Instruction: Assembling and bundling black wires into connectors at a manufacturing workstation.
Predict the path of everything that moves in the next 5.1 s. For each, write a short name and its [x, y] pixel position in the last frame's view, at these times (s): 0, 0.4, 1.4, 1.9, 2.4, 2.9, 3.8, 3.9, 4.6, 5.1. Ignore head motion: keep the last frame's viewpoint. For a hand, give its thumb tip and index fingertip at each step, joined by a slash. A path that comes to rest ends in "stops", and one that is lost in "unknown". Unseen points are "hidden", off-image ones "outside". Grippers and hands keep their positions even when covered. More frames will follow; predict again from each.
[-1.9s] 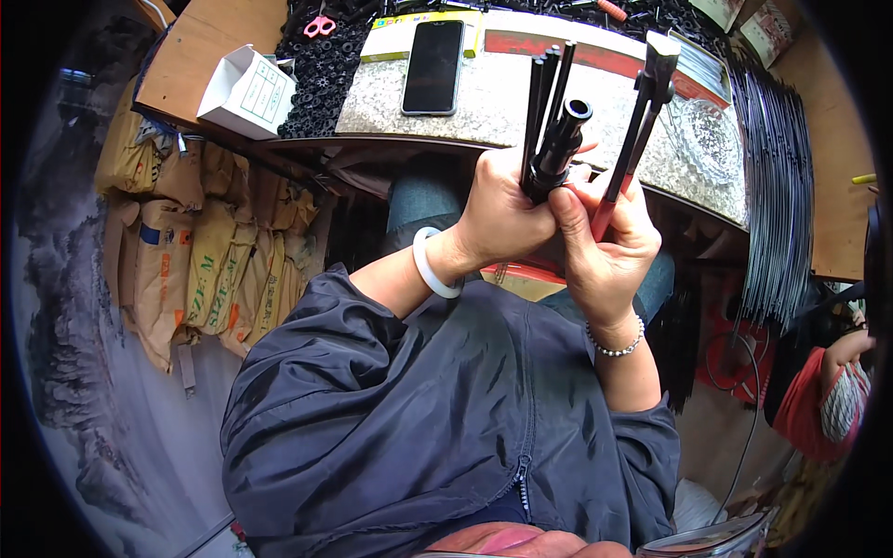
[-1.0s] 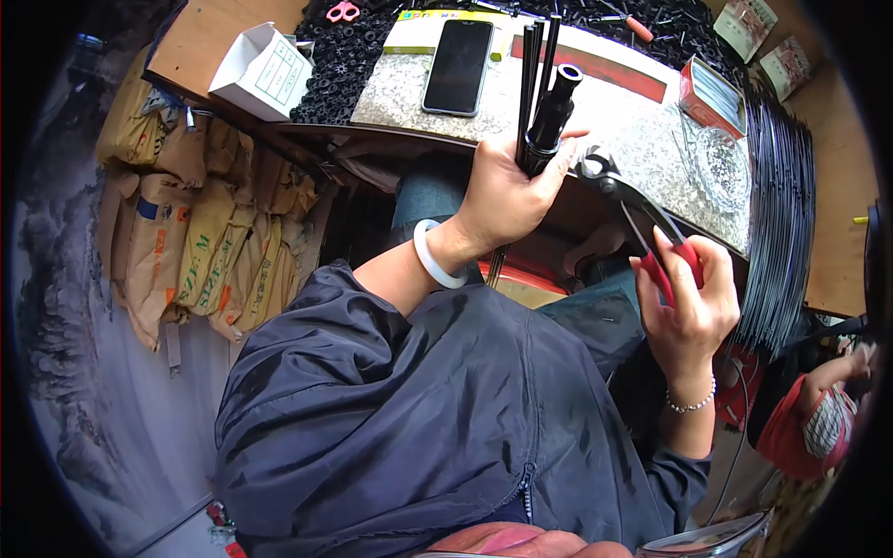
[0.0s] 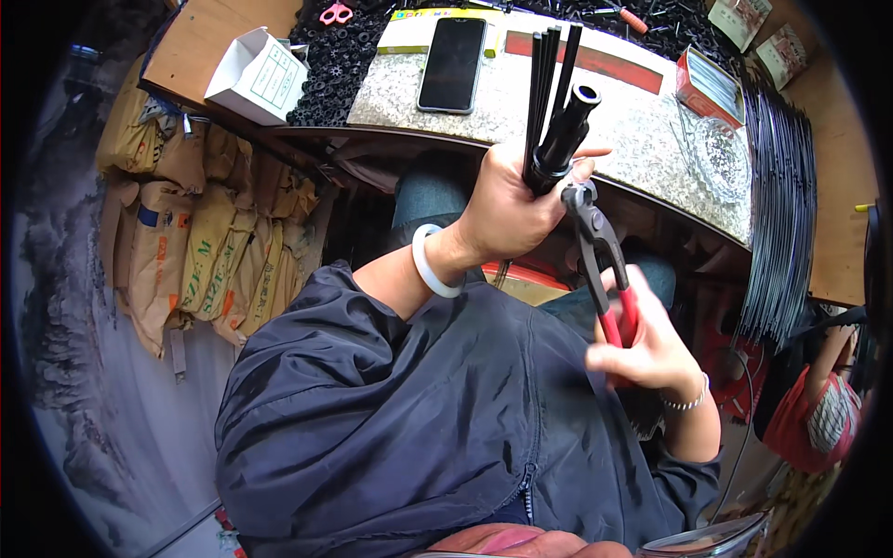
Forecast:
red-handled end-cutting pliers: [603, 265] [611, 282] [598, 244] [603, 248] [716, 145] [710, 136] [569, 301] [567, 301] [580, 324] [565, 313]
bundle of black umbrella ribs with runner: [551, 146] [569, 162] [546, 144] [563, 153] [546, 129] [553, 132] [570, 160] [568, 160] [564, 163] [561, 155]
left hand: [593, 169]/[606, 147] [603, 189]/[616, 178] [579, 176]/[598, 157] [593, 177]/[609, 155] [597, 157]/[614, 141] [595, 156]/[613, 142] [603, 196]/[615, 170] [603, 197]/[616, 171] [603, 191]/[622, 171] [611, 214]/[618, 164]
right hand: [601, 356]/[614, 291] [598, 401]/[586, 339] [606, 311]/[599, 253] [600, 283]/[589, 304] [725, 170]/[737, 165] [724, 161]/[733, 159] [586, 200]/[604, 191] [586, 199]/[604, 190] [578, 206]/[606, 198] [577, 197]/[596, 196]

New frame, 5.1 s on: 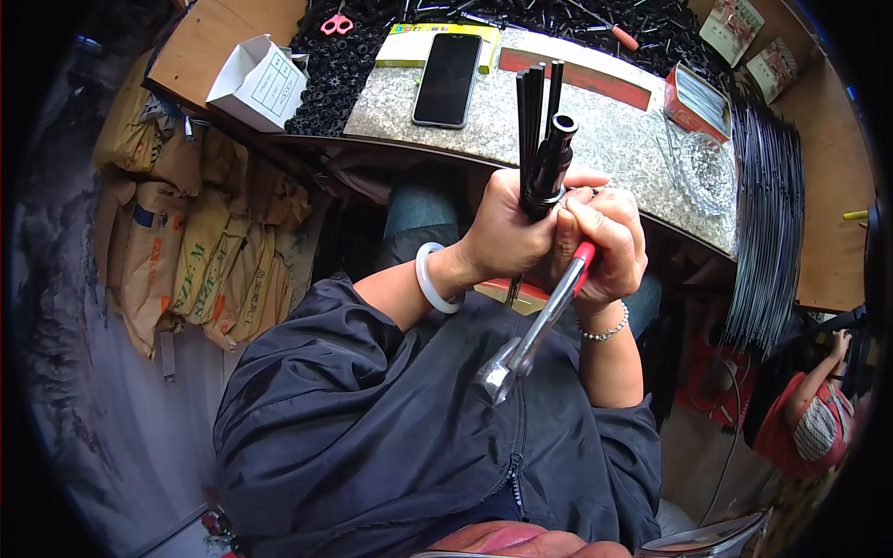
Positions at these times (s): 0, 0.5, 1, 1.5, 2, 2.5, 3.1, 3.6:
red-handled end-cutting pliers: [544, 318] [601, 179] [595, 237] [597, 237] [615, 246] [637, 200] [596, 215] [641, 173]
bundle of black umbrella ribs with runner: [543, 170] [537, 165] [525, 147] [537, 143] [550, 156] [468, 96] [513, 126] [427, 102]
left hand: [590, 225]/[598, 178] [580, 187]/[591, 177] [566, 171]/[583, 153] [572, 171]/[587, 158] [579, 173]/[590, 162] [532, 105]/[553, 91] [546, 146]/[565, 126] [491, 102]/[517, 93]
right hand: [557, 210]/[575, 208] [571, 199]/[588, 165] [603, 294]/[589, 253] [599, 289]/[596, 269] [625, 291]/[635, 292] [635, 242]/[621, 233] [607, 264]/[611, 262] [605, 233]/[616, 192]

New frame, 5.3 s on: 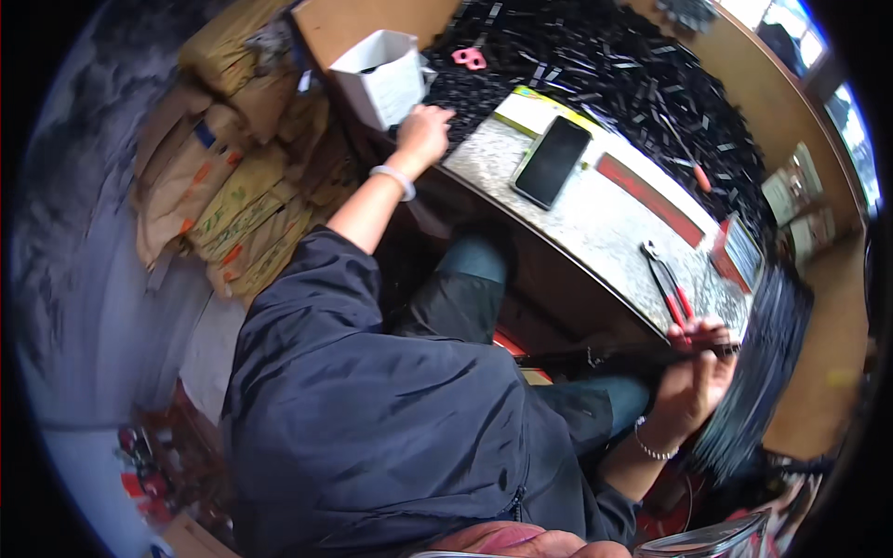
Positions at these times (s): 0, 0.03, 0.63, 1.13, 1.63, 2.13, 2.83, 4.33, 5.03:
small black plastic notch cap: hidden hidden hidden [730, 308] [735, 306] [716, 315] [706, 343] [699, 314] [698, 306]
left hand: [453, 126]/[455, 117] [449, 127]/[452, 119] [707, 220]/[723, 210] [726, 293]/[740, 291] [732, 291]/[746, 291] [705, 319]/[723, 302] [698, 349]/[731, 311] [686, 335]/[712, 315] [693, 325]/[719, 310]
right hand: [709, 358]/[712, 337] [701, 345]/[710, 331] [674, 343]/[665, 334] [664, 336]/[662, 321] [659, 332]/[661, 320] [663, 334]/[664, 319] [677, 357]/[657, 321] [676, 349]/[626, 326] [665, 333]/[630, 317]

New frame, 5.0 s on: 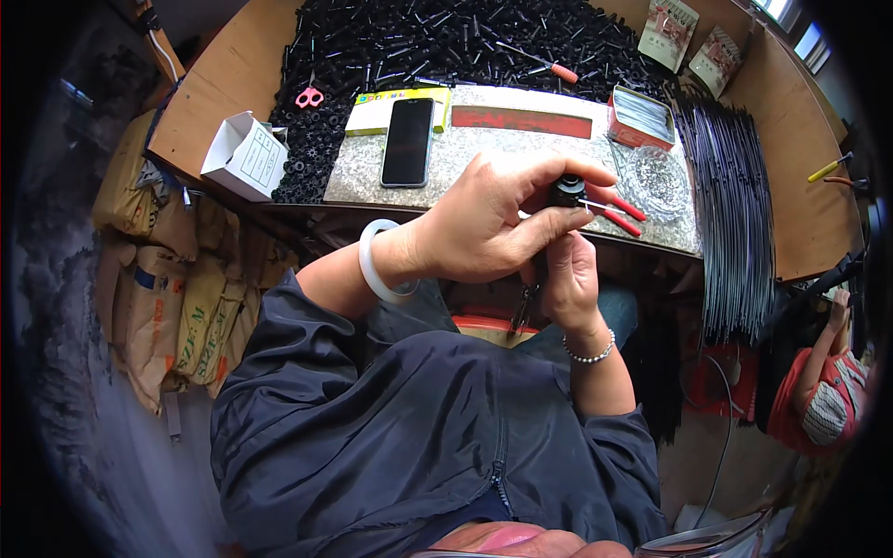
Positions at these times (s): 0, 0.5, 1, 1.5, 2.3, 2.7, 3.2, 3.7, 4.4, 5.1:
red-handled end-cutting pliers: [610, 208] [610, 208] [610, 208] [610, 208] [579, 185] [590, 185] [582, 225] [555, 281] [551, 287] [564, 276]
bundle of black umbrella ribs with runner: [537, 268] [541, 264] [549, 189] [520, 230] [468, 211] [472, 204] [487, 188] [489, 220] [493, 232] [512, 231]
small black plastic notch cap: [568, 188] [564, 193] [560, 169] [522, 211] [470, 193] [472, 188] [489, 171] [493, 204] [497, 218] [516, 218]
left hand: [572, 210]/[598, 178] [571, 219]/[612, 169] [561, 186]/[587, 115] [570, 215]/[574, 229] [508, 173]/[531, 172] [505, 167]/[525, 165] [509, 155]/[526, 156] [527, 191]/[545, 186] [534, 209]/[550, 201] [542, 208]/[558, 201]
right hand: [562, 233]/[525, 238] [571, 237]/[528, 252] [528, 218]/[539, 188] [518, 260]/[515, 241] [596, 214]/[609, 209] [596, 221]/[605, 214] [597, 261]/[614, 239] [565, 352]/[561, 295] [557, 349]/[550, 293] [561, 304]/[565, 317]

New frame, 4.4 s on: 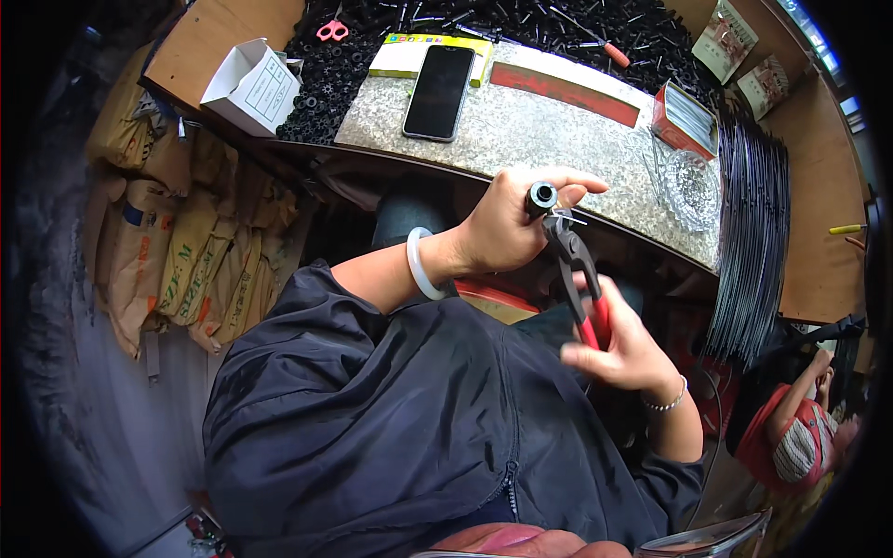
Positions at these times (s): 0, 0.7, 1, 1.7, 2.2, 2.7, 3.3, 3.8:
red-handled end-cutting pliers: [578, 279] [593, 267] [688, 185] [726, 184] [656, 281] [606, 310] [570, 354] [562, 343]
bundle of black umbrella ribs with runner: [536, 211] [552, 212] [522, 201] [543, 214] [558, 240] [552, 248] [552, 230] [555, 227]
small black plastic notch cap: [543, 195] [559, 199] [527, 185] [552, 200] [569, 225] [561, 233] [562, 213] [564, 211]
left hand: [589, 196]/[602, 190] [592, 195]/[607, 190] [573, 178]/[588, 174] [596, 196]/[608, 191] [611, 223]/[623, 214] [601, 228]/[616, 217] [607, 205]/[621, 198] [607, 204]/[620, 197]
right hand: [575, 348]/[578, 286] [585, 299]/[585, 312] [694, 213]/[701, 212] [690, 191]/[685, 198] [626, 220]/[634, 215] [610, 224]/[634, 212] [556, 245]/[588, 230] [555, 236]/[588, 227]

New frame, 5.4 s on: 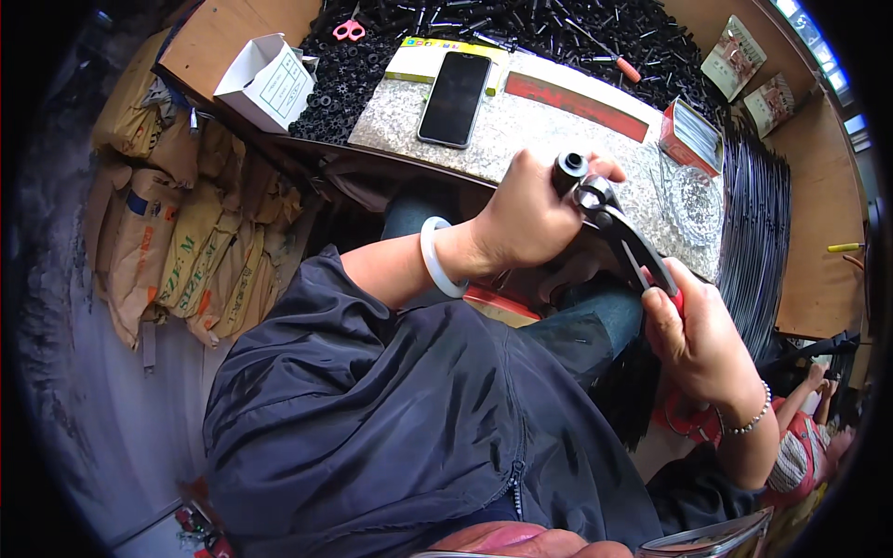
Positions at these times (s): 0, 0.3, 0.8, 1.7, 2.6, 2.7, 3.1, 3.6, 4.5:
red-handled end-cutting pliers: [632, 248] [641, 231] [649, 219] [634, 216] [642, 197] [648, 201] [649, 201] [637, 210] [637, 210]
bundle of black umbrella ribs with runner: [561, 184] [575, 165] [547, 156] [569, 150] [302, 110] [256, 162] hidden hidden hidden
small black plastic notch cap: [572, 165] [586, 146] [558, 120] [582, 124] hidden hidden hidden hidden hidden
left hand: [604, 160]/[616, 172] [616, 153]/[620, 156] [614, 142]/[631, 144] [617, 133]/[626, 146] [333, 137]/[297, 96] [281, 195]/[252, 166] [332, 329]/[314, 309] [393, 242]/[391, 245] [445, 244]/[440, 246]
right hand: [640, 296]/[644, 292] [651, 284]/[656, 283] [651, 266]/[643, 253] [645, 285]/[652, 267] [640, 222]/[650, 203] [643, 229]/[649, 214] [641, 229]/[649, 216] [711, 252]/[727, 248] [742, 258]/[741, 262]

